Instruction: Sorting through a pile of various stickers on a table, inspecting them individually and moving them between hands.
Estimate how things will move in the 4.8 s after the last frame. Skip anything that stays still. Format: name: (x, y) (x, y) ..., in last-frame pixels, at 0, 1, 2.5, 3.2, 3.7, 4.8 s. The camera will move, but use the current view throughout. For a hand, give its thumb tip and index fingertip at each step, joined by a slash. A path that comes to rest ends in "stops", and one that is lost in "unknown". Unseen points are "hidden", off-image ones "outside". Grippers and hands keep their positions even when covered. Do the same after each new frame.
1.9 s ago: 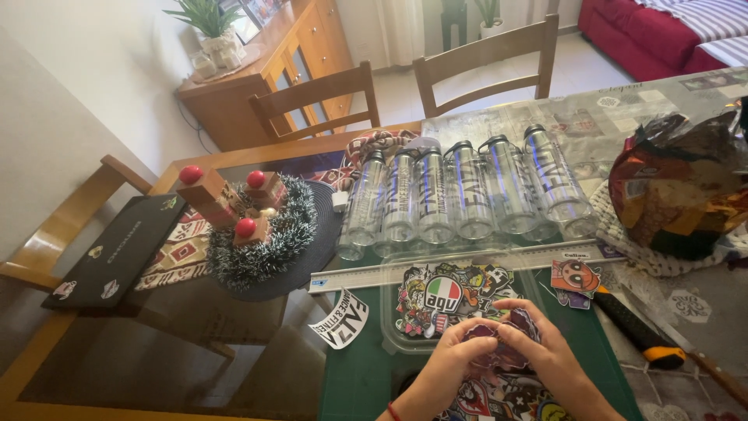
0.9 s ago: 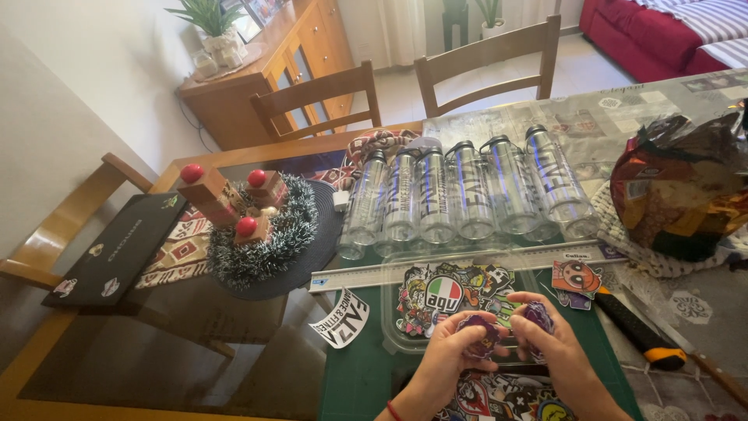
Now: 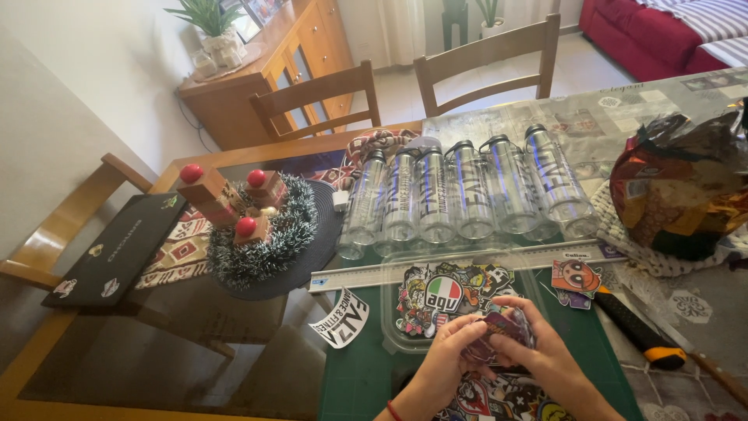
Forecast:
thick stack of purple stickers: (513, 327) (535, 321) (529, 324) (522, 326) (513, 328) (538, 321)
left hand: (488, 324)/(498, 325) (480, 325)/(494, 316) (485, 323)/(491, 316) (497, 331)/(491, 331) (493, 325)/(492, 329) (476, 337)/(490, 315)
right hand: (494, 337)/(491, 304) (516, 318)/(506, 300) (516, 323)/(504, 297) (497, 334)/(495, 302) (493, 338)/(490, 305) (521, 322)/(512, 295)

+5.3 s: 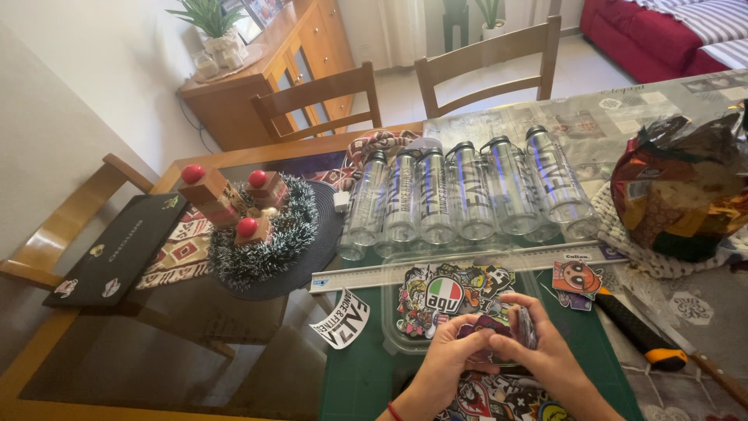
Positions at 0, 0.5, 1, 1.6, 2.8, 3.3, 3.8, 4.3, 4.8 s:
thick stack of purple stickers: (524, 327) (516, 331) (514, 330) (517, 329) (519, 329) (517, 330) (517, 327) (518, 328) (538, 322)
thin stack of purple stickers: (482, 332) (483, 337) (481, 346) (482, 349) (482, 333) (482, 341) (479, 344) (479, 342) (475, 335)
left hand: (492, 329)/(490, 328) (501, 337)/(492, 336) (493, 325)/(505, 328) (489, 325)/(505, 333) (493, 330)/(496, 328) (488, 330)/(498, 330) (485, 329)/(499, 323) (492, 329)/(504, 324) (476, 329)/(494, 313)
right hand: (495, 337)/(501, 301) (490, 345)/(488, 307) (496, 334)/(488, 313) (503, 334)/(494, 312) (488, 341)/(497, 302) (490, 340)/(493, 306) (503, 328)/(502, 302) (501, 330)/(494, 309) (516, 318)/(512, 299)

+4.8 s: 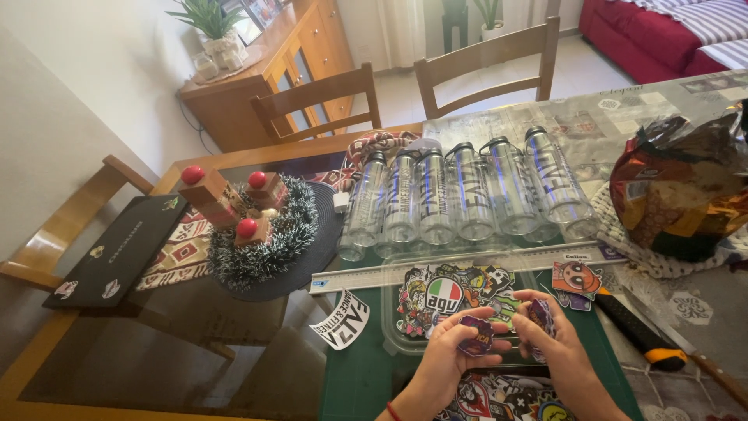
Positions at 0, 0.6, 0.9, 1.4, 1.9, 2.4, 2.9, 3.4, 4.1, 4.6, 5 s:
thick stack of purple stickers: (538, 322) (520, 329) stops
left hand: (476, 329)/(494, 313) (497, 333)/(491, 331) (501, 336)/(498, 332) (491, 328)/(496, 326) (487, 324)/(495, 324) (498, 335)/(492, 325) (486, 325)/(497, 321) (482, 322)/(492, 317) (481, 325)/(496, 319) (484, 324)/(503, 319) (480, 329)/(506, 317)
right hand: (516, 319)/(512, 299) (493, 340)/(495, 302) (495, 335)/(491, 307) (502, 325)/(493, 307) (503, 325)/(496, 306) (493, 337)/(489, 313) (505, 329)/(496, 310) (510, 327)/(500, 304) (498, 331)/(500, 301) (499, 325)/(495, 305) (499, 330)/(496, 309)

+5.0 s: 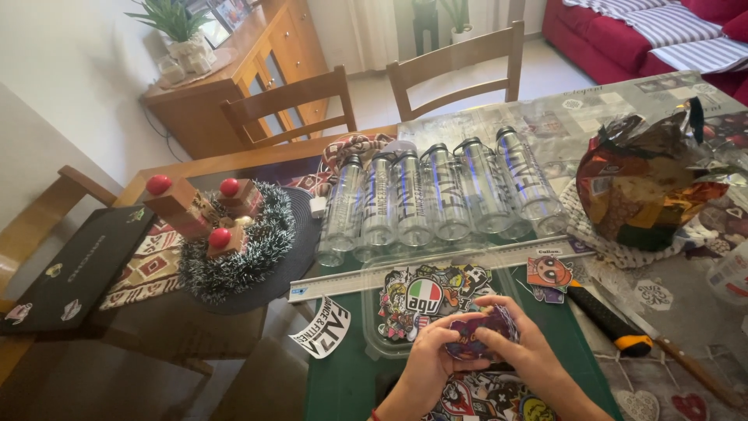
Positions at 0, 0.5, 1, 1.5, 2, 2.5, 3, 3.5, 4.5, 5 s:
thick stack of purple stickers: (498, 326) (498, 328) (511, 317) (500, 326) (490, 326) (513, 318) (505, 324) (499, 326) (516, 322) (514, 320)
left hand: (459, 330)/(485, 316) (464, 326)/(475, 317) (467, 326)/(468, 318) (465, 335)/(474, 323) (472, 331)/(476, 320) (461, 324)/(461, 313) (475, 332)/(469, 325) (467, 333)/(482, 326) (460, 332)/(477, 315) (469, 330)/(474, 318)
right hand: (478, 329)/(474, 309) (482, 328)/(475, 310) (484, 324)/(481, 301) (479, 334)/(475, 309) (477, 331)/(466, 313) (498, 326)/(487, 297) (479, 335)/(480, 305) (479, 332)/(474, 312) (502, 319)/(490, 298) (490, 321)/(487, 301)

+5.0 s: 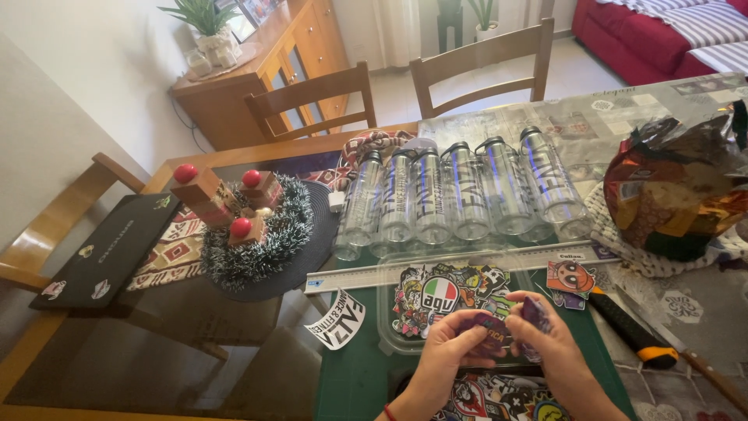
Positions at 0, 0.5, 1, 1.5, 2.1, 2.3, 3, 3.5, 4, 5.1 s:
thick stack of purple stickers: (533, 322) (524, 323) (517, 326) (514, 328) (536, 325) (540, 324) (516, 327) (512, 329) (536, 322) (509, 331)
left hand: (487, 329)/(492, 318) (482, 337)/(502, 325) (481, 333)/(506, 315) (489, 333)/(504, 319) (482, 323)/(501, 312) (483, 323)/(493, 316) (487, 328)/(495, 322) (489, 333)/(497, 319) (473, 319)/(489, 313) (487, 329)/(501, 325)
right hand: (508, 322)/(506, 302) (496, 329)/(496, 305) (501, 326)/(499, 306) (498, 330)/(497, 309) (507, 346)/(507, 325) (521, 319)/(513, 297) (495, 333)/(489, 311) (499, 330)/(487, 313) (522, 318)/(512, 296) (490, 340)/(486, 315)

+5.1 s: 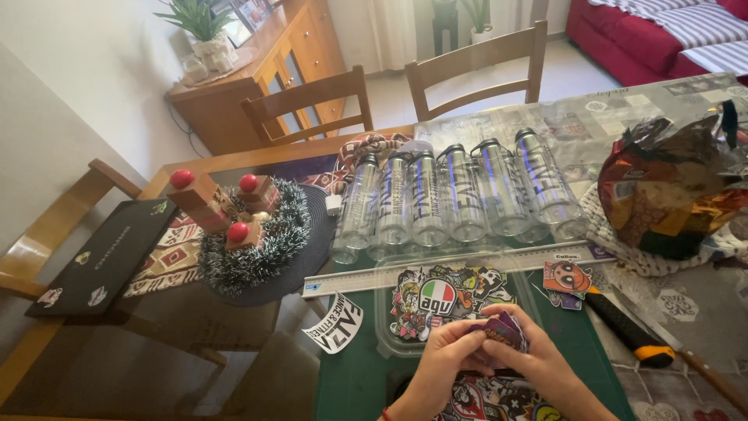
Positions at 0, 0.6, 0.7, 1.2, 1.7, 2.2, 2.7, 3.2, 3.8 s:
thick stack of purple stickers: (506, 332) (520, 323) (517, 325) (518, 327) (524, 325) (527, 325) (513, 342) (492, 354) (474, 317)
thin stack of purple stickers: (479, 343) (476, 336) (480, 338) (486, 338) (492, 334) hidden hidden hidden hidden
left hand: (484, 330)/(498, 326) (470, 320)/(493, 320) (472, 322)/(496, 321) (477, 324)/(497, 317) (473, 322)/(482, 325) (485, 329)/(492, 300) (467, 324)/(494, 307) (460, 327)/(469, 294) (460, 314)/(481, 319)
right hand: (487, 341)/(483, 317) (503, 323)/(497, 304) (494, 330)/(490, 310) (498, 331)/(492, 315) (507, 328)/(500, 309) (511, 325)/(506, 307) (495, 343)/(487, 329) (476, 351)/(467, 324) (465, 328)/(446, 299)

